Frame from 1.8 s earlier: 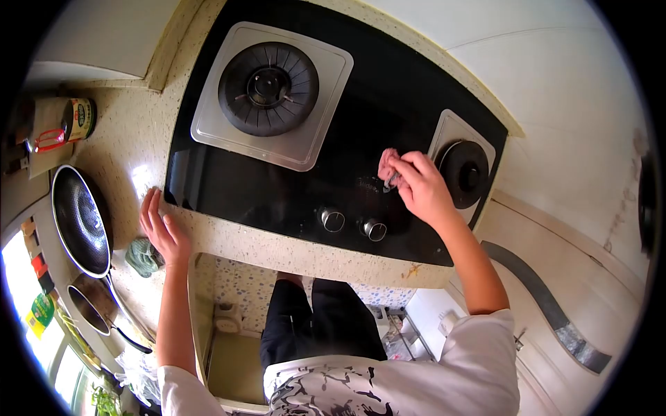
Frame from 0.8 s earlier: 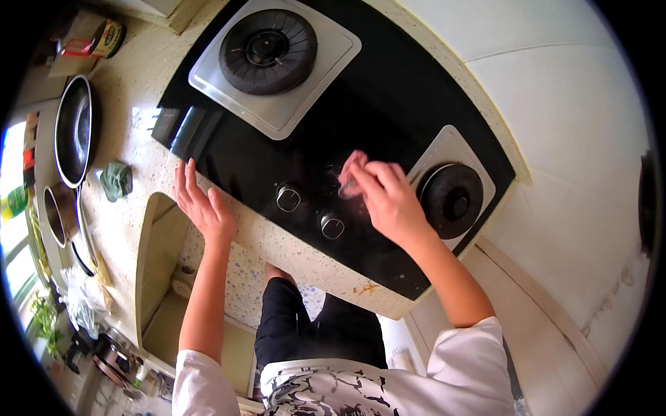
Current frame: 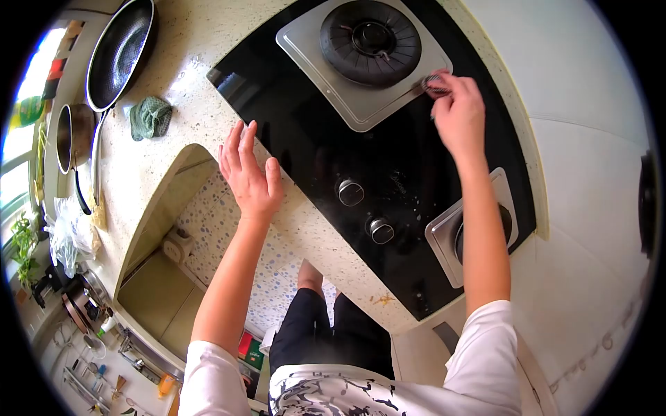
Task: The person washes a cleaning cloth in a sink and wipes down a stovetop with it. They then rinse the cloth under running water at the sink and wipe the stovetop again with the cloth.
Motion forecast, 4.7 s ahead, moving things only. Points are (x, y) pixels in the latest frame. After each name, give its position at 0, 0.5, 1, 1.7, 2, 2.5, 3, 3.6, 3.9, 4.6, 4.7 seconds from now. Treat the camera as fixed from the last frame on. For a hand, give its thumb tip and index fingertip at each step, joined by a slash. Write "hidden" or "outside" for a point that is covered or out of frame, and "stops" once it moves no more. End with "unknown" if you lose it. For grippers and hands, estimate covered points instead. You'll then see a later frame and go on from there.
pink cleaning cloth: (436, 85) (353, 143) (305, 56) (321, 135) (375, 177) (416, 240) (469, 105) (500, 172) (516, 196) (495, 260) (485, 269)
left hand: (272, 156)/(250, 123) (277, 157)/(258, 125) (273, 157)/(256, 127) (273, 158)/(258, 128) (276, 159)/(262, 128) stops
right hand: (445, 95)/(439, 79) (372, 149)/(356, 136) (326, 54)/(300, 47) (330, 136)/(326, 134) (387, 178)/(378, 173) (422, 244)/(412, 237) (488, 108)/(472, 100) (513, 176)/(500, 172) (524, 205)/(519, 196) (497, 270)/(501, 259) (490, 277)/(494, 267)

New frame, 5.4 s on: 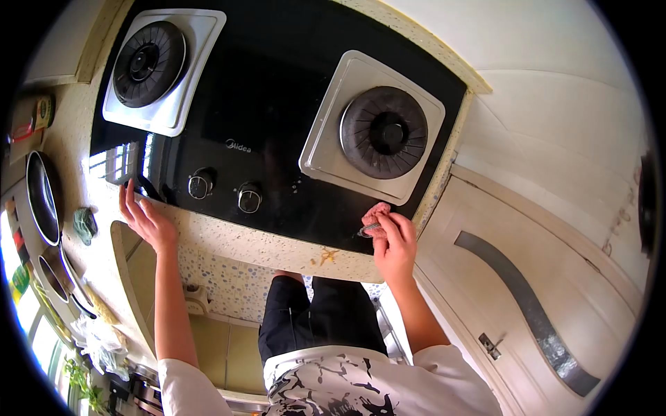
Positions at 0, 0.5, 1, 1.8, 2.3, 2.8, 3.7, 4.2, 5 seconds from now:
pink cleaning cloth: (374, 219) (402, 210) (335, 193) (452, 81) (445, 101) (384, 54) (279, 138) (328, 70) (271, 191)
right hand: (382, 232)/(380, 214) (408, 220)/(411, 197) (345, 201)/(341, 178) (459, 79)/(464, 60) (451, 99)/(447, 84) (398, 59)/(386, 42) (305, 143)/(281, 136) (352, 77)/(330, 63) (294, 188)/(268, 182)

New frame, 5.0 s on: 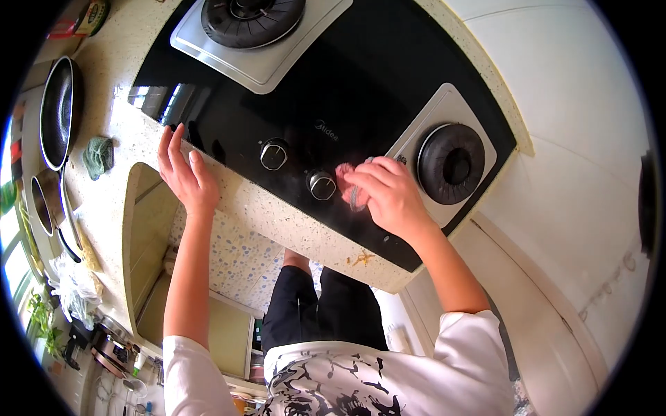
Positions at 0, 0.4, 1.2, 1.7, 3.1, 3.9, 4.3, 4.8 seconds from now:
pink cleaning cloth: (350, 185) (376, 244) (387, 234) (417, 261) (404, 253) (424, 257) (388, 255) (366, 210)
left hand: (193, 149)/(182, 125) (192, 149)/(179, 124) (191, 148)/(181, 122) (152, 128)/(144, 98) (163, 125)/(158, 96) stops
right hand: (371, 190)/(352, 176) (383, 248)/(377, 242) (386, 247)/(397, 229) (420, 268)/(429, 255) (402, 257)/(410, 245) (425, 265)/(431, 253) (395, 266)/(399, 251) (367, 224)/(377, 204)

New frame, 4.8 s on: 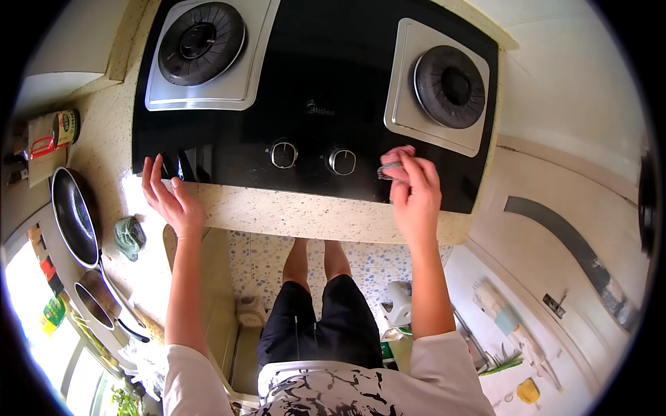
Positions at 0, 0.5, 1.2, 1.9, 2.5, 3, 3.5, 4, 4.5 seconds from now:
pink cleaning cloth: (394, 167) (420, 186) (325, 197) (302, 122) (303, 170) (233, 172) (262, 174) (283, 177) (305, 182)
right hand: (402, 180)/(402, 156) (437, 192)/(428, 172) (341, 205)/(328, 177) (317, 118)/(299, 112) (311, 184)/(288, 173) (257, 165)/(221, 159) (260, 184)/(258, 183) (293, 206)/(289, 202) (302, 207)/(293, 192)

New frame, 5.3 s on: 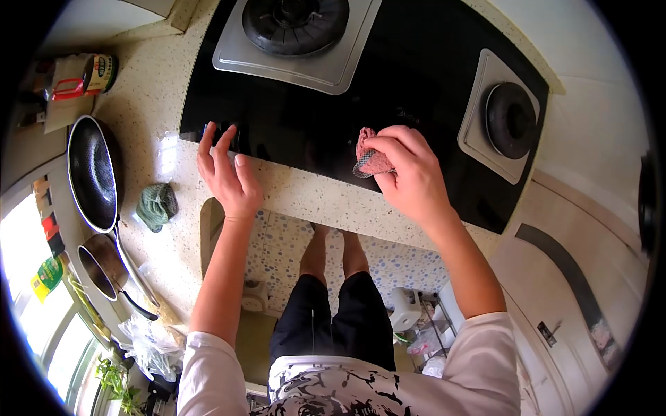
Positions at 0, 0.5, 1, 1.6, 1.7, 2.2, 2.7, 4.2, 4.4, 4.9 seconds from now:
pink cleaning cloth: (371, 155) (460, 180) hidden hidden hidden hidden (429, 190) (303, 197) (363, 253) (494, 256)
right hand: (376, 164)/(372, 144) (457, 178)/(458, 160) (430, 213)/(431, 191) (399, 166)/(399, 166) (405, 175)/(405, 174) (445, 208)/(441, 200) (424, 202)/(429, 184) (313, 199)/(312, 195) (374, 250)/(369, 248) (491, 255)/(493, 253)

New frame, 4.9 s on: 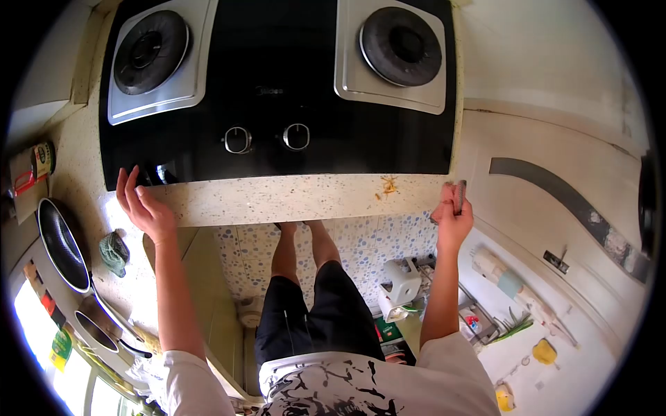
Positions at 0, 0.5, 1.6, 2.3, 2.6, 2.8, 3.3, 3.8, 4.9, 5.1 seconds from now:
pink cleaning cloth: (452, 200) (382, 188) (428, 196) (299, 219) (297, 251) (318, 254) (305, 278) (248, 387) (221, 415) (207, 415)
orange food scraps: (388, 186) (370, 195) hidden hidden (286, 233) (283, 241) (259, 322) hidden outside hidden
left hand: (137, 186)/(135, 167) (214, 268)/(224, 243) (309, 197)/(342, 211) (287, 193)/(315, 194) (282, 198)/(313, 205) (280, 218)/(303, 223) (244, 306)/(257, 313) (238, 404)/(253, 412) outside outside
right hand: (448, 200)/(449, 197) (385, 198)/(387, 178) (425, 203)/(426, 187) (307, 224)/(299, 212) (306, 256)/(296, 245) (320, 250)/(311, 236) (302, 274)/(288, 247) (245, 386)/(233, 382) outside/(212, 411) (205, 415)/(203, 411)

